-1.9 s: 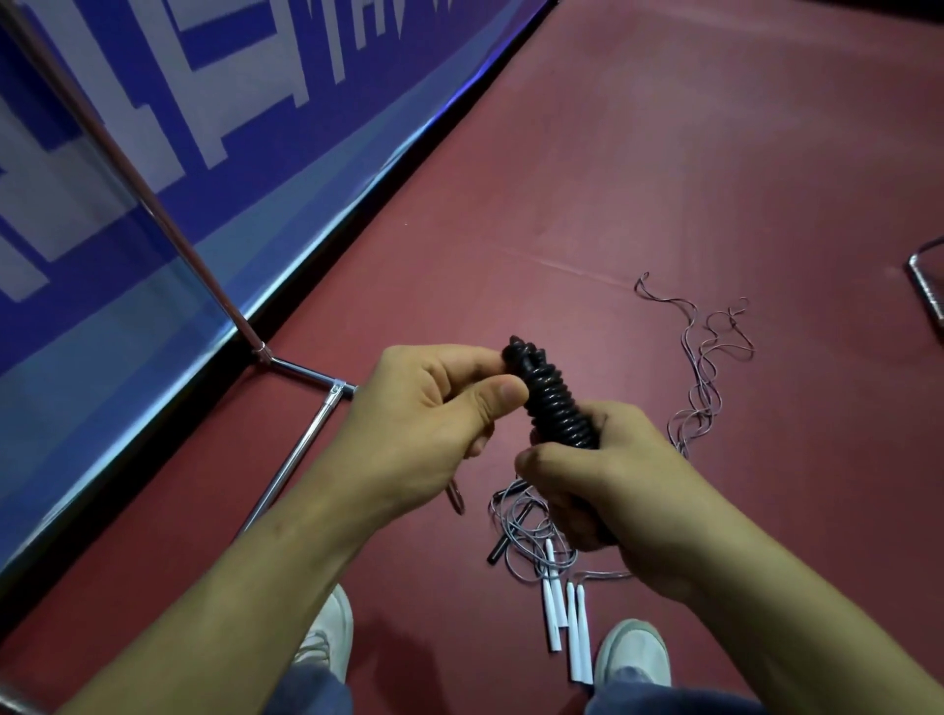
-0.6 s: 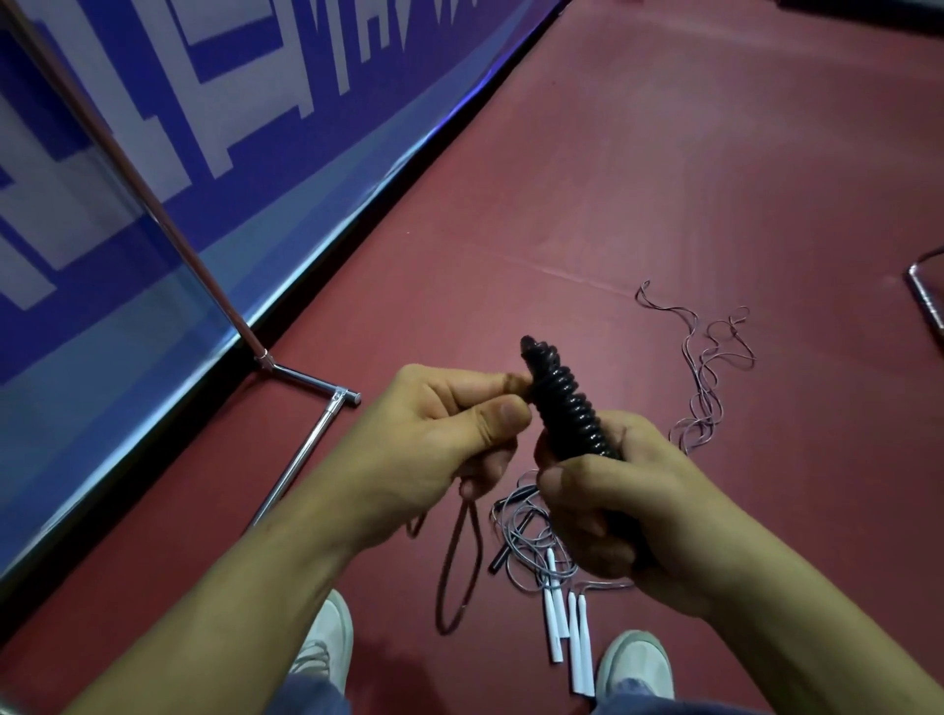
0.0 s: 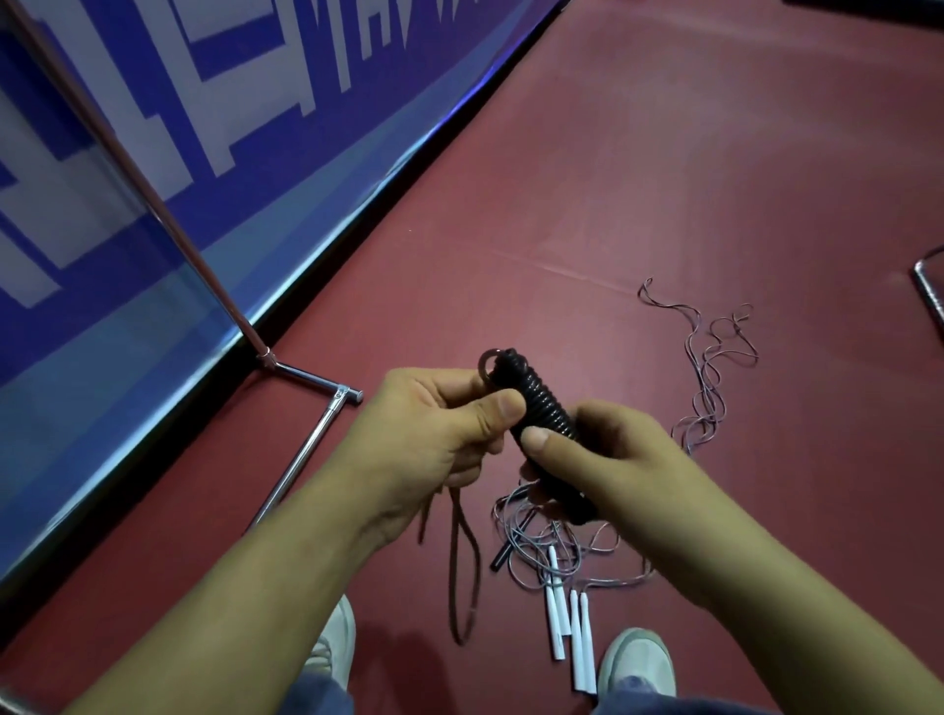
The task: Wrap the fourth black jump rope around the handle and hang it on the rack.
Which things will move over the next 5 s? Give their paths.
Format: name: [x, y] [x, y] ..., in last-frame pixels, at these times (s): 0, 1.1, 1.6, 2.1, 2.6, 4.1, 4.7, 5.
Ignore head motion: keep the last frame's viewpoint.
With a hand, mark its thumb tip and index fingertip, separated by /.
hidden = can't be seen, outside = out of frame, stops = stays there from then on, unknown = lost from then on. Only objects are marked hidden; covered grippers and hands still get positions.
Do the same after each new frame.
black jump rope: [543, 427] [576, 420] [579, 424] [555, 464] [537, 447] [564, 452] [559, 436] [561, 438]
left hand: [523, 400]/[518, 426] [523, 397]/[553, 385] [526, 399]/[536, 426] [534, 402]/[551, 409] [516, 405]/[541, 403] [530, 396]/[557, 353] [521, 412]/[542, 385] [523, 420]/[551, 366]
right hand: [508, 440]/[525, 449] [550, 483]/[584, 473] [559, 494]/[587, 489] [526, 460]/[499, 482] [540, 417]/[527, 368] [544, 424]/[549, 381] [503, 462]/[543, 407] [534, 468]/[528, 422]

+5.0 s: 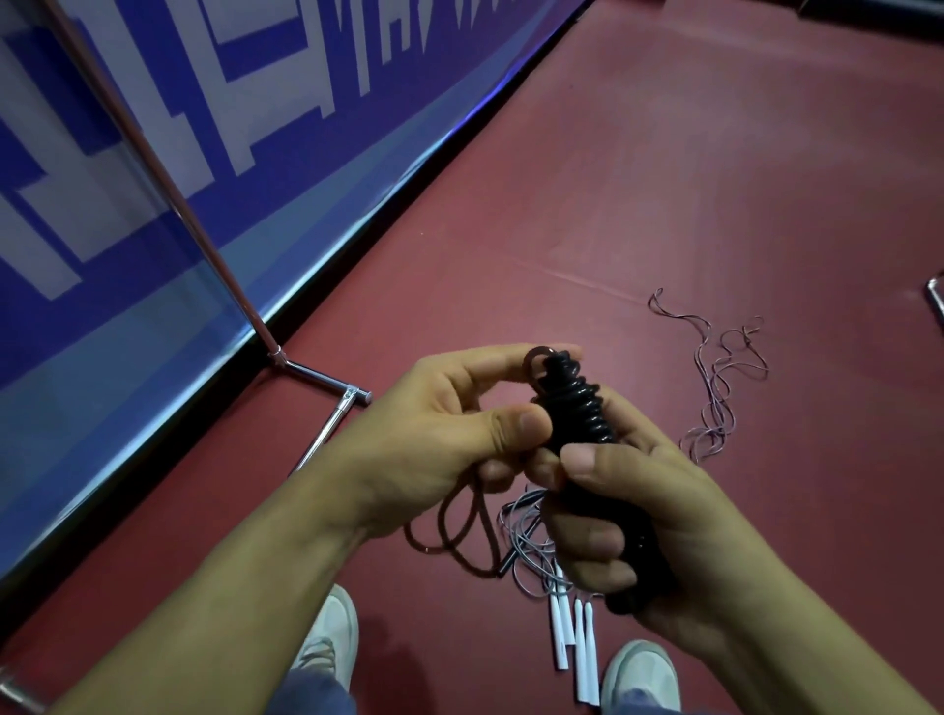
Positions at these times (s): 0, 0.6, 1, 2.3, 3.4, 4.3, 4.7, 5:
black jump rope: [587, 445] [577, 481] [596, 470] [635, 456] [689, 437] [687, 447] [664, 461] [661, 457]
left hand: [549, 426]/[576, 373] [556, 419]/[569, 418] [558, 426]/[572, 379] [547, 450]/[560, 463] [479, 405]/[428, 461] [442, 403]/[452, 410] [603, 433]/[596, 421] [584, 424]/[580, 456]
right hand: [564, 474]/[554, 429] [543, 444]/[533, 459] [586, 389]/[555, 449] [640, 365]/[577, 391] [693, 346]/[642, 374] [687, 365]/[640, 401] [656, 380]/[622, 432] [654, 379]/[621, 427]

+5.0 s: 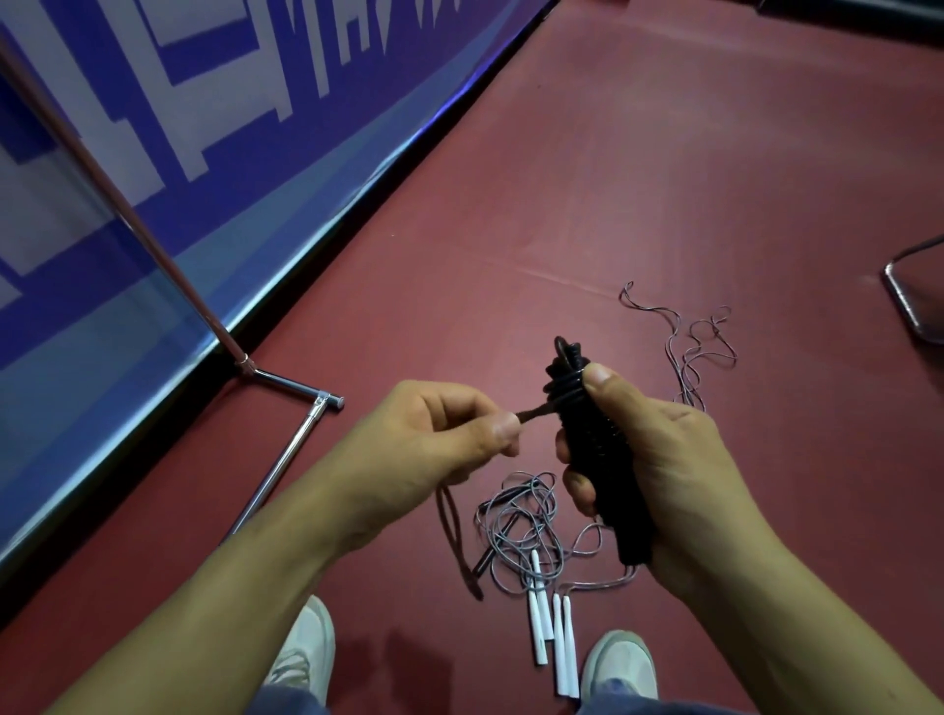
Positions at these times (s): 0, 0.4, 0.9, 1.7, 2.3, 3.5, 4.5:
black jump rope: [597, 450] [594, 449] [582, 448] [528, 453] [559, 451] [562, 443] [559, 456]
left hand: [521, 420]/[521, 452] [510, 418]/[506, 433] [540, 424]/[564, 379] [504, 408]/[517, 399] [518, 419]/[556, 419] [514, 407]/[522, 428] [528, 438]/[525, 424]
right hand: [589, 372]/[561, 421] [584, 370]/[560, 424] [593, 356]/[539, 398] [507, 423]/[492, 423] [571, 408]/[517, 447] [543, 387]/[512, 427] [550, 412]/[522, 466]

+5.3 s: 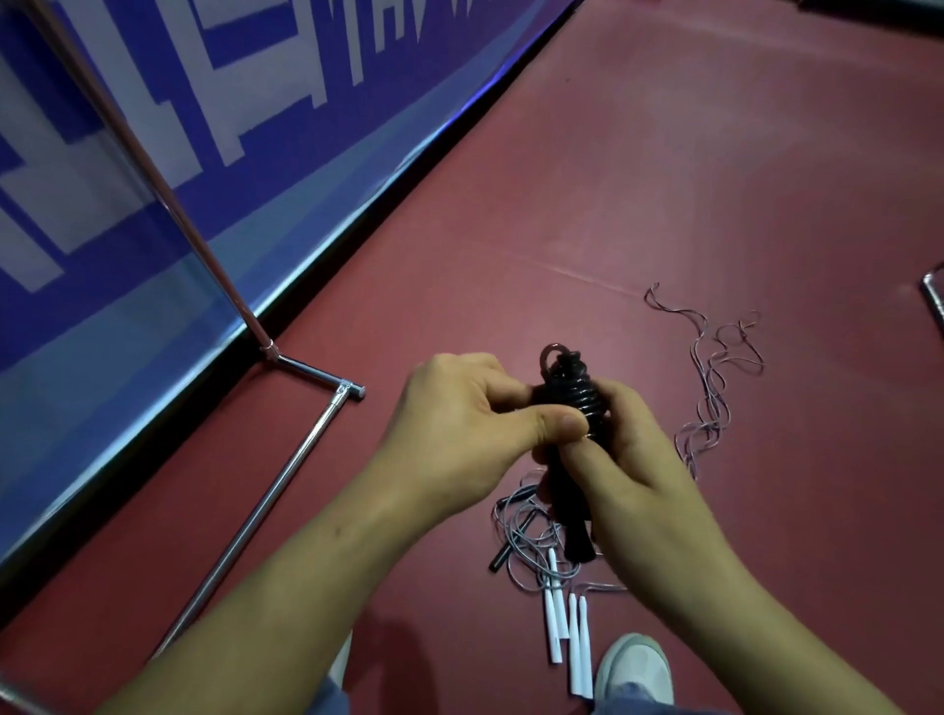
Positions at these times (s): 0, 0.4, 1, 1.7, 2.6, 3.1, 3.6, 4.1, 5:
black jump rope: [568, 450] [611, 441] [601, 444] [621, 462] [616, 498] [637, 478] [633, 472] [571, 485] [622, 470]
left hand: [582, 418]/[560, 418] [558, 408]/[559, 390] [549, 423]/[541, 423] [565, 422]/[559, 450] [536, 432]/[521, 415] [580, 448]/[546, 455] [563, 476]/[518, 469] [529, 450]/[503, 454] [546, 424]/[540, 407]
right hand: [554, 422]/[548, 394] [596, 379]/[575, 392] [583, 380]/[572, 406] [608, 390]/[575, 431] [578, 457]/[575, 471] [599, 451]/[611, 452] [607, 450]/[599, 429] [553, 465]/[512, 450] [589, 438]/[577, 407]

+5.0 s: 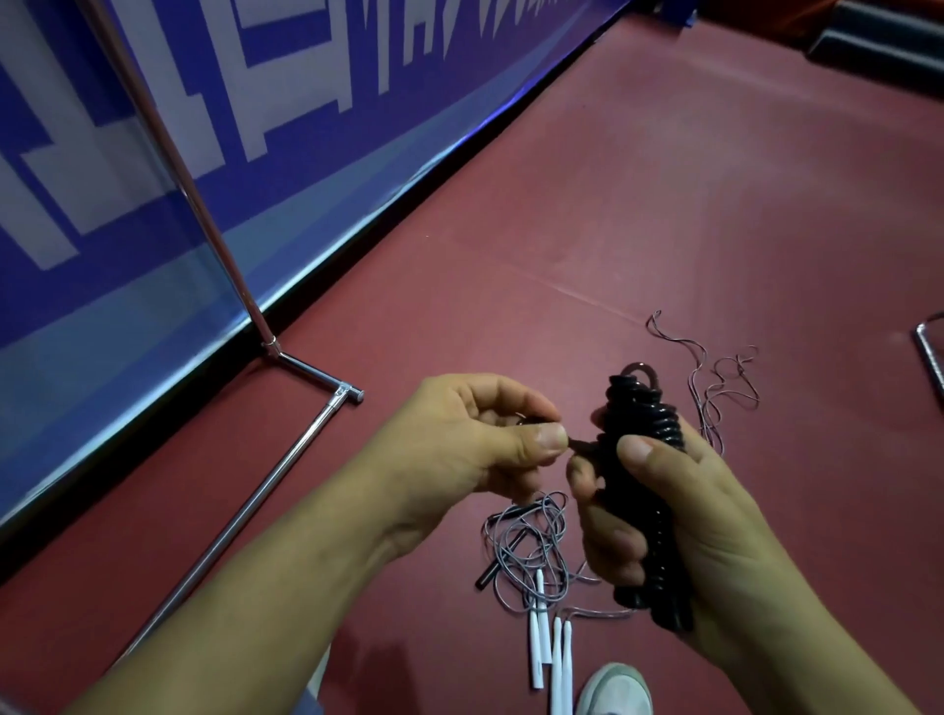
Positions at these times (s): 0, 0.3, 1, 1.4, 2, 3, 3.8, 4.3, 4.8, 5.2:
black jump rope: [642, 498] [591, 489] [602, 488] [592, 483] [582, 498] [591, 513] [596, 525] [586, 514] [602, 500] [589, 516]
left hand: [567, 446]/[560, 428] [553, 416]/[527, 439] [551, 400]/[566, 373] [543, 421]/[561, 417] [539, 445]/[540, 450] [540, 469]/[545, 467] [570, 483]/[551, 484] [560, 477]/[549, 478] [567, 455]/[580, 456] [548, 481]/[557, 471]
right hand: [615, 464]/[599, 431] [604, 457]/[563, 431] [576, 476]/[554, 456] [554, 497]/[546, 456] [551, 521]/[546, 488] [560, 535]/[573, 524] [564, 557]/[566, 531] [555, 538]/[571, 518] [561, 515]/[603, 506] [544, 534]/[600, 513]

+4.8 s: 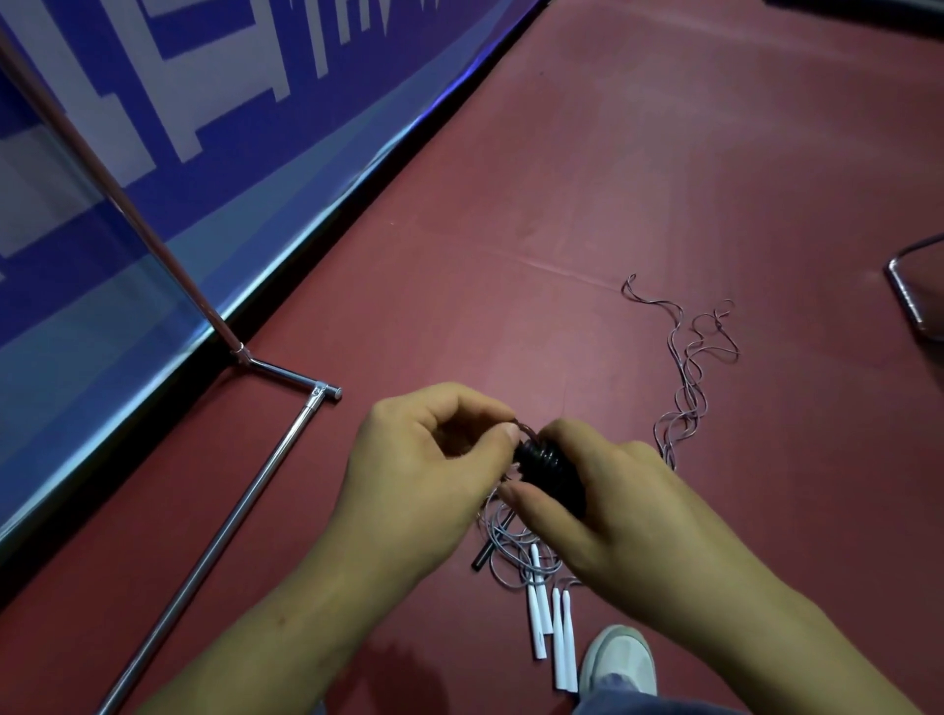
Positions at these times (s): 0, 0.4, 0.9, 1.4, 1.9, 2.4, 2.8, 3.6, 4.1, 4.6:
black jump rope: [549, 472] [540, 490] [527, 511] [548, 504] [535, 499] [531, 510] [508, 522] [512, 502] [487, 490] outside
left hand: [512, 430]/[523, 429] [499, 458]/[506, 448] [479, 487]/[511, 461] [510, 455]/[510, 464] [507, 443]/[505, 459] [461, 340]/[463, 363] [477, 380]/[480, 377] [411, 330]/[417, 325] [381, 300]/[393, 266] unknown
right hand: [502, 493]/[554, 478] [492, 514]/[551, 486] [486, 541]/[534, 505] [508, 534]/[541, 504] [495, 530]/[539, 507] [516, 428]/[495, 479] [470, 460]/[478, 477] [505, 408]/[498, 481] [426, 445]/[439, 443] unknown

